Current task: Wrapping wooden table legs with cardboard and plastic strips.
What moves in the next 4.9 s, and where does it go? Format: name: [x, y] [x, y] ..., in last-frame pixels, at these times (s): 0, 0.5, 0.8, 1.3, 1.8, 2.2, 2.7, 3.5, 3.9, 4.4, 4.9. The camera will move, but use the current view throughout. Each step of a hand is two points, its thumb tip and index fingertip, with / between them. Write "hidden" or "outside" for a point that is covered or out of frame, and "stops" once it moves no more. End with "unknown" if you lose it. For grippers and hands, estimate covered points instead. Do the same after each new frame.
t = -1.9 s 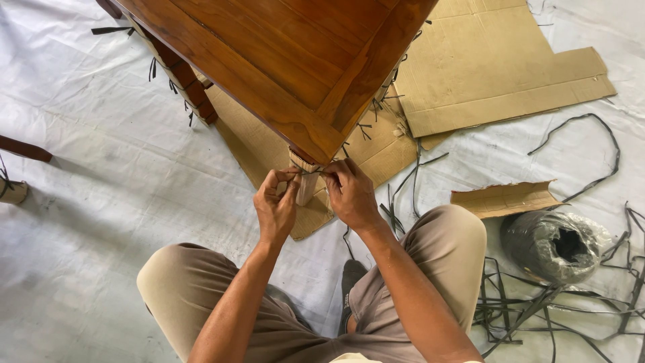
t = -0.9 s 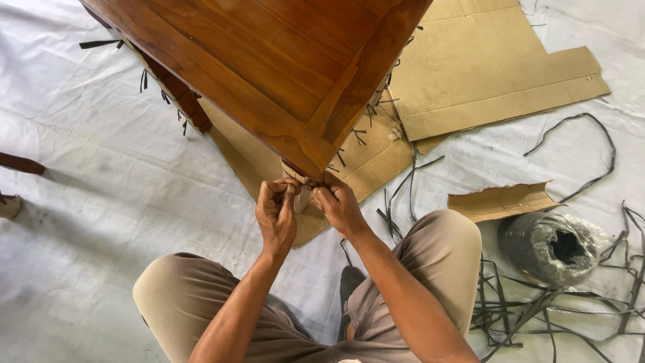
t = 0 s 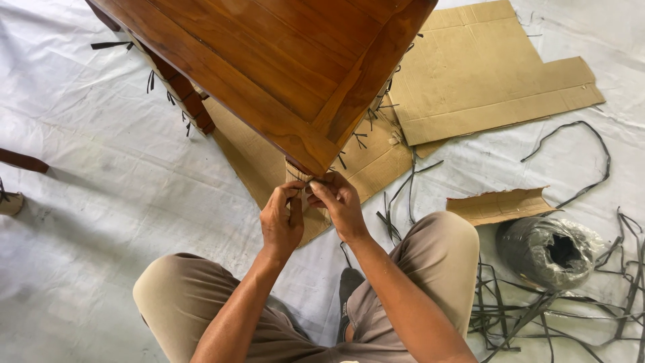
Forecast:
left hand: [294, 195]/[294, 192] [295, 191]/[293, 190] [295, 190]/[293, 189] [298, 189]/[293, 189] [306, 197]/[303, 195] [306, 196]/[302, 191] [302, 186]/[300, 180] stops

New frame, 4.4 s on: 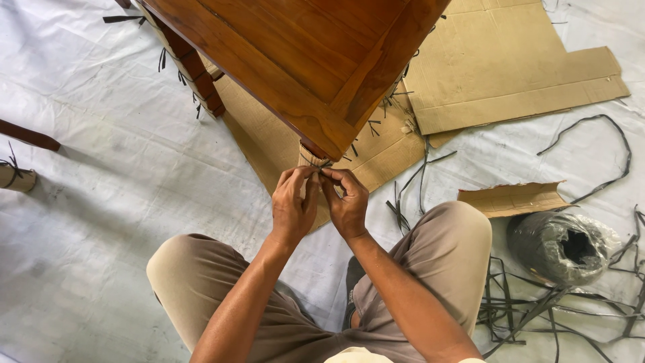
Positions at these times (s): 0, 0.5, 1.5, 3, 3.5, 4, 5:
left hand: [316, 178]/[315, 170] [315, 177]/[312, 170] [313, 175]/[310, 170] [317, 171]/[316, 177] [318, 169]/[319, 176] [322, 178]/[318, 184] [374, 217]/[367, 215]
right hand: [323, 177]/[323, 170] [325, 178]/[324, 170] [323, 176]/[322, 173] [325, 185]/[328, 184] [324, 186]/[326, 185] [333, 188]/[334, 189] [388, 216]/[391, 214]

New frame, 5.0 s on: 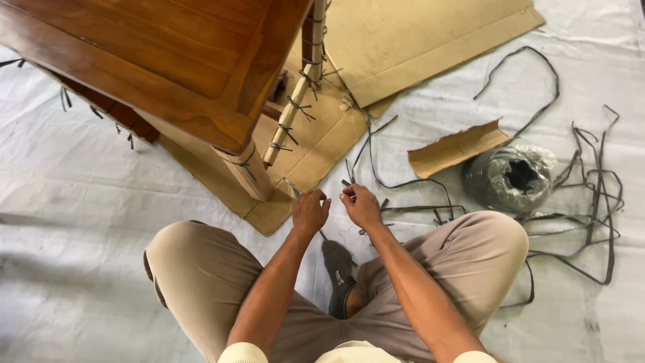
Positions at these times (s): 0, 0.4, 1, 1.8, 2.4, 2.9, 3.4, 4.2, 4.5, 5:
black plastic strip: hidden hidden hidden hidden [366, 204] [352, 179] [352, 176] [365, 158] [358, 166] [353, 176]
black plastic strip: hidden hidden hidden hidden [353, 188] [365, 215] [354, 213] [350, 211] [347, 215] [351, 217]
left hand: [329, 200]/[323, 200] [333, 215]/[328, 210] [331, 219]/[327, 214] [331, 216]/[326, 211] [329, 217]/[325, 211] [330, 190]/[328, 189] [345, 183]/[345, 176] [335, 183]/[332, 179] [346, 179]/[346, 177] [349, 180]/[351, 186]
right hand: [342, 195]/[345, 193] [356, 210]/[362, 198] [361, 212]/[366, 201] [370, 193]/[372, 193] [362, 224]/[362, 217] [364, 176]/[353, 170] [364, 178]/[362, 161] [411, 162]/[398, 152] [392, 166]/[377, 160] [362, 178]/[358, 165]

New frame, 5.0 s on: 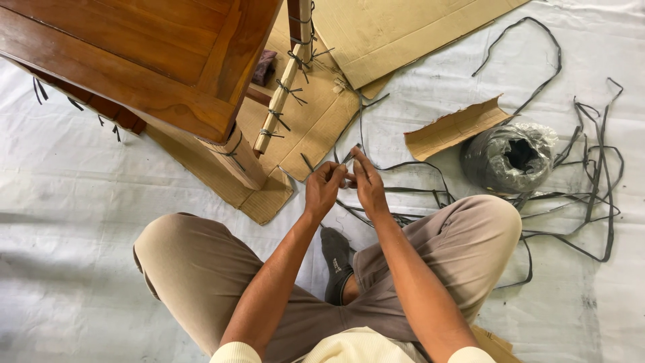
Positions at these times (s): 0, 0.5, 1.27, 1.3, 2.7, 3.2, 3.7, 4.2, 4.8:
black plastic strip: [347, 161] [360, 179] [341, 175] [340, 174] [215, 149] [225, 157] [222, 167] [229, 172] [231, 174]
black plastic strip: [344, 205] [349, 210] [317, 187] stops
left hand: [343, 166]/[345, 172] [355, 184]/[351, 184] [308, 186]/[305, 185] [303, 187]/[301, 185] [205, 146]/[206, 148] [205, 165]/[206, 163] [219, 173]/[225, 174] [228, 175]/[233, 178] [229, 179]/[234, 181]
right hand: [357, 163]/[352, 150] [380, 154]/[381, 146] [379, 129]/[379, 134] [378, 125]/[378, 130] [251, 134]/[255, 123] [255, 141]/[260, 148] [263, 161]/[261, 164] [256, 171]/[258, 177] [263, 175]/[265, 180]

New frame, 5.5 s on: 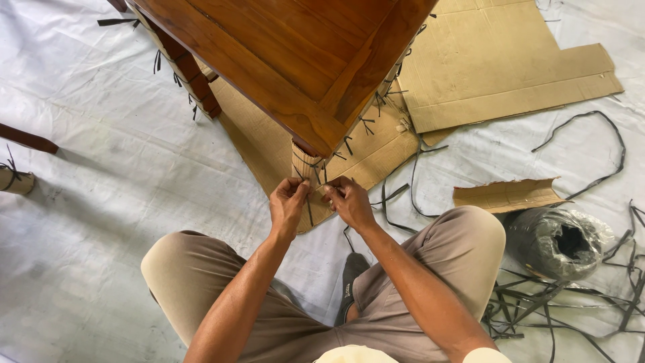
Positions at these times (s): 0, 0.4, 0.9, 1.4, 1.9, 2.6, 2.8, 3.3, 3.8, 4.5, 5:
left hand: [305, 182]/[307, 185] [309, 184]/[310, 186] [311, 184]/[309, 188] [315, 186]/[315, 188] [317, 186]/[315, 188] [308, 195]/[306, 184] [310, 198]/[310, 193] [308, 202]/[306, 200] [305, 203]/[303, 198] [307, 207]/[306, 203] [300, 186]/[296, 188]
right hand: [325, 186]/[326, 190] [324, 187]/[326, 190] [323, 192]/[323, 189] [315, 201]/[318, 201] [323, 197]/[323, 187] [320, 190]/[321, 186] [316, 190]/[317, 186] [321, 197]/[308, 185] [317, 197]/[309, 187] stops

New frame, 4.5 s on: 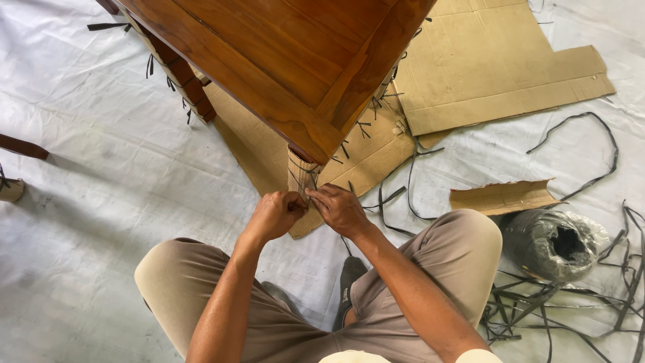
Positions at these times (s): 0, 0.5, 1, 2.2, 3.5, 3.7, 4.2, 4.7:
black plastic strip: [305, 194] [305, 191] [311, 192] [307, 184] [307, 176] [313, 178] [315, 186] [314, 184]
left hand: [305, 209]/[304, 205] [298, 188]/[294, 190] [308, 199]/[306, 195] [304, 188]/[304, 190] [283, 177]/[280, 178] [286, 191]/[295, 183] [293, 197]/[298, 197] [287, 193]/[297, 190]
right hand: [313, 200]/[307, 189] [314, 197]/[311, 191] [314, 198]/[312, 192] [312, 187]/[315, 184] [329, 177]/[330, 174] [326, 181]/[324, 175] [330, 187]/[328, 188] [330, 189]/[325, 185]

